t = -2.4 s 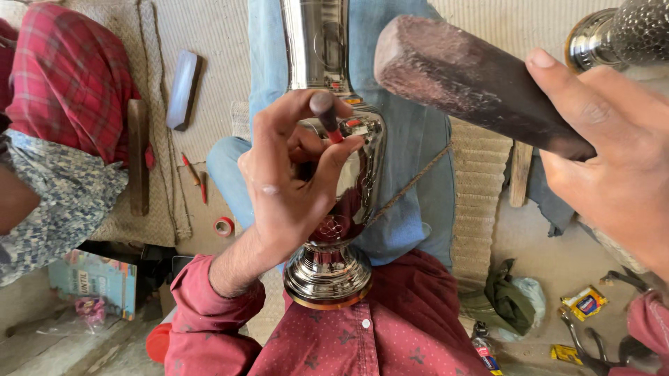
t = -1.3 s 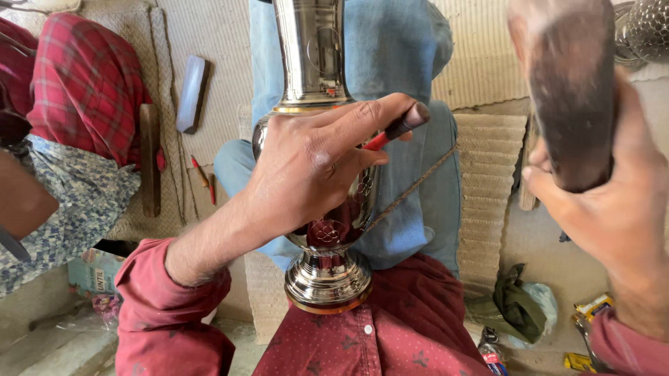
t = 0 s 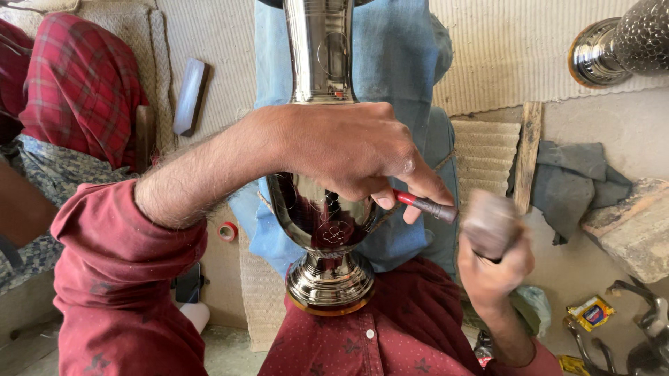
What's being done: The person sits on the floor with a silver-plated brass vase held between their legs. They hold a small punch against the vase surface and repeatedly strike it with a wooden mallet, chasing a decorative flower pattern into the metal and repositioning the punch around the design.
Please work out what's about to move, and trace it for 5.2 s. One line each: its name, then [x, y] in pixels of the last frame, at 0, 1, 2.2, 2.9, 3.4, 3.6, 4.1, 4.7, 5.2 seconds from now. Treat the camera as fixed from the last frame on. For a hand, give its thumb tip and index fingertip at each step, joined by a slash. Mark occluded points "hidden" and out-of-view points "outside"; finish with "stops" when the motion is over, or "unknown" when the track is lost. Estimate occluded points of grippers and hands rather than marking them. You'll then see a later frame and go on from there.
small metal punch with red band: [423, 205] [283, 246] [311, 294] [365, 182] [373, 198] [370, 195] [305, 188] [318, 182] [379, 201]
dark wooden mallet: [489, 225] [441, 253] [459, 250] [576, 206] [612, 284] [542, 184] [411, 140] [455, 140] [616, 209]
left hand: [394, 208]/[463, 213] [297, 254]/[276, 229] [326, 288]/[324, 282] [351, 203]/[374, 154] [349, 206]/[394, 172] [345, 204]/[381, 172] [321, 186]/[282, 170] [331, 187]/[307, 160] [346, 208]/[398, 176]
right hand: [471, 225]/[486, 227] [389, 295]/[396, 274] [397, 293]/[408, 264] [479, 254]/[528, 237] [541, 251]/outside [522, 233]/[554, 196] [560, 181]/[479, 124] [578, 211]/[519, 130] [517, 232]/[614, 198]

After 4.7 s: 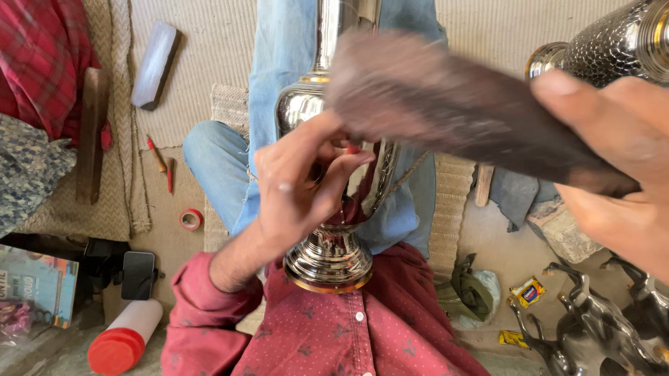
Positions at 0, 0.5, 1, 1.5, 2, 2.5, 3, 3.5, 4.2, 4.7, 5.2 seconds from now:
small metal punch with red band: [350, 146] [414, 164] [398, 150] [340, 140] [333, 142] [326, 144] [347, 142] [411, 159] [425, 218] [437, 184] [423, 215]
dark wooden mallet: [476, 113] [590, 178] [526, 144] [447, 91] [343, 97] [427, 85] [448, 100] [535, 132] [548, 238] [513, 230] [507, 236]
left hand: [359, 154]/[346, 122] [373, 175]/[442, 137] [371, 168]/[408, 129] [343, 157]/[335, 121] [324, 175]/[276, 161] [345, 156]/[312, 131] [356, 154]/[343, 121] [391, 176]/[426, 138] [395, 226]/[456, 213] [406, 203]/[469, 181] [395, 219]/[458, 215]
right hand: [572, 176]/[547, 99] [506, 203]/[591, 168] [505, 190]/[546, 140] [548, 154]/[493, 83] [551, 138]/[457, 92] [550, 135]/[481, 74] [549, 140]/[491, 58] [525, 194]/[556, 126] [467, 239]/[517, 227] [455, 235]/[506, 227] [471, 237]/[518, 236]

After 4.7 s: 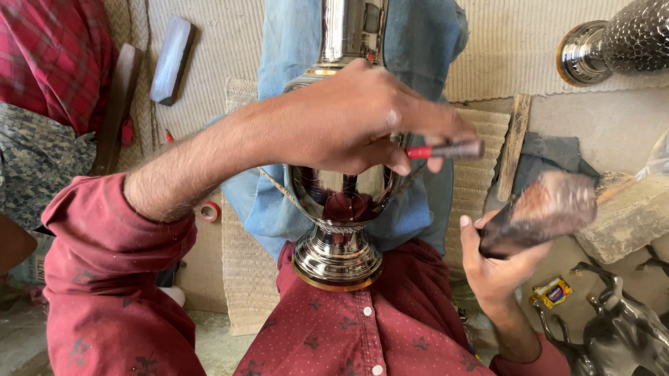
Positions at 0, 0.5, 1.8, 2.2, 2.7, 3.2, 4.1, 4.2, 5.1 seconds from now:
small metal punch with red band: [441, 151] [425, 190] [335, 160] [316, 153] [363, 145] [420, 149] [367, 135] [360, 147] [413, 150]
dark wooden mallet: [538, 214] [531, 220] [445, 116] [424, 67] [483, 111] [588, 137] [504, 156] [485, 144] [574, 141]
left hand: [405, 175]/[480, 146] [392, 195]/[467, 188] [348, 160]/[307, 151] [349, 158]/[296, 149] [370, 153]/[355, 126] [396, 168]/[433, 129] [374, 162]/[369, 117] [372, 161]/[351, 124] [395, 168]/[419, 132]
right hand: [470, 219]/[530, 210] [488, 221]/[543, 219] [546, 122]/[480, 50] [513, 109]/[488, 40] [547, 136]/[529, 58] [532, 194]/[574, 134] [500, 191]/[541, 159] [521, 176]/[543, 144] [541, 200]/[567, 134]

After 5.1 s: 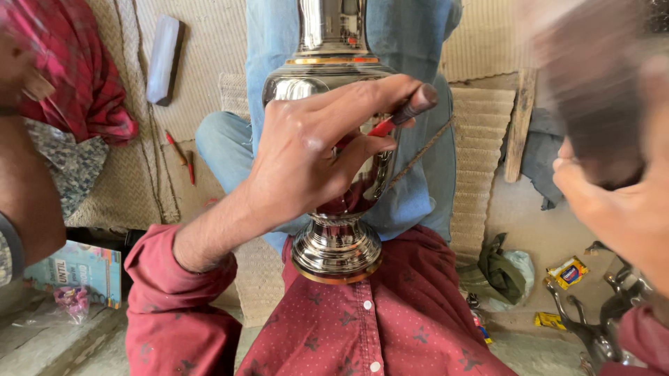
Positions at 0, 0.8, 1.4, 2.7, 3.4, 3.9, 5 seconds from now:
small metal punch with red band: [400, 115] [426, 186] [429, 176] [363, 120] [295, 135] [307, 148] [350, 150]
dark wooden mallet: [596, 94] [559, 221] [561, 218] [515, 115] [414, 40] [422, 101] [628, 102]
left hand: [382, 139]/[404, 90] [395, 195]/[469, 175] [391, 190]/[474, 180] [354, 144]/[369, 92] [321, 147]/[282, 125] [327, 145]/[275, 123] [338, 169]/[346, 125]
right hand: [557, 168]/[587, 85] [477, 216]/[521, 196] [478, 216]/[553, 210] [532, 162]/[592, 95] [519, 112]/[473, 17] [538, 139]/[461, 38] [548, 163]/[584, 131]

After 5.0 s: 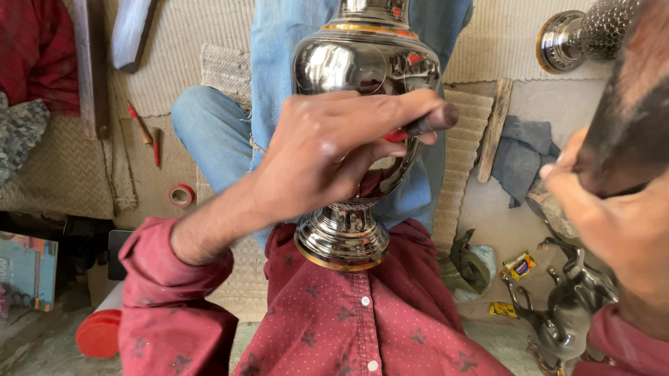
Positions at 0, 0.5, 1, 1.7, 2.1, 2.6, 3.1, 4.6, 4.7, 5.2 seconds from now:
small metal punch with red band: [418, 125] [359, 119] [341, 138] [284, 137] [417, 173] [437, 194] [370, 171] [425, 186] [413, 188] [332, 175]
dark wooden mallet: [630, 110] [488, 70] [445, 89] [482, 120] [556, 211] [585, 283] [495, 147] [556, 177] [497, 179] [426, 147]
left hand: [393, 146]/[429, 98] [364, 131]/[356, 90] [355, 140]/[316, 125] [326, 148]/[277, 126] [396, 183]/[427, 155] [408, 205]/[464, 180] [373, 174]/[373, 150] [388, 194]/[444, 171] [387, 191]/[431, 168] [349, 185]/[328, 171]
right hand: [555, 159]/[592, 132] [551, 120]/[536, 104] [540, 129]/[489, 72] [465, 176]/[530, 94] [431, 222]/[488, 185] [532, 259]/[639, 266] [577, 220]/[572, 176] [524, 209]/[580, 182] [523, 206]/[589, 173] [570, 215]/[523, 157]

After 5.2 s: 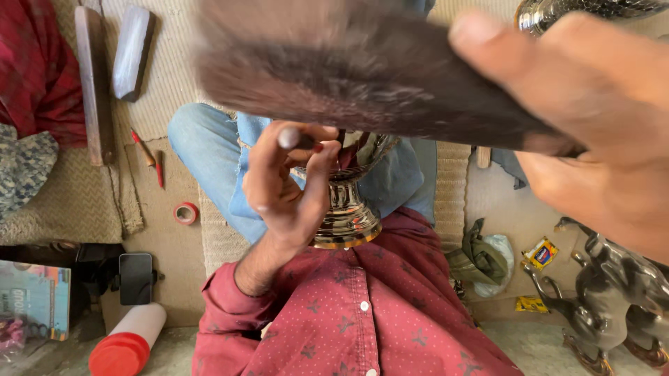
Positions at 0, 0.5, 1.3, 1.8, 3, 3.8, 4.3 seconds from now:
small metal punch with red band: [303, 142] hidden hidden [351, 132] [400, 186] [415, 145] [402, 137]
dark wooden mallet: [376, 78] [367, 157] [369, 112] [464, 94] [468, 197] [576, 212] [479, 168]
left hand: [324, 154]/[296, 135] [317, 178]/[253, 192] [323, 159]/[273, 135] [350, 141]/[364, 115] [372, 183]/[442, 177] [371, 170]/[459, 137] [344, 144]/[436, 109]
right hand: [539, 134]/[463, 56] [527, 163]/[389, 120] [565, 130]/[446, 74] [557, 133]/[572, 29] [463, 194]/[483, 196] [488, 211]/[597, 200] [499, 191]/[533, 174]

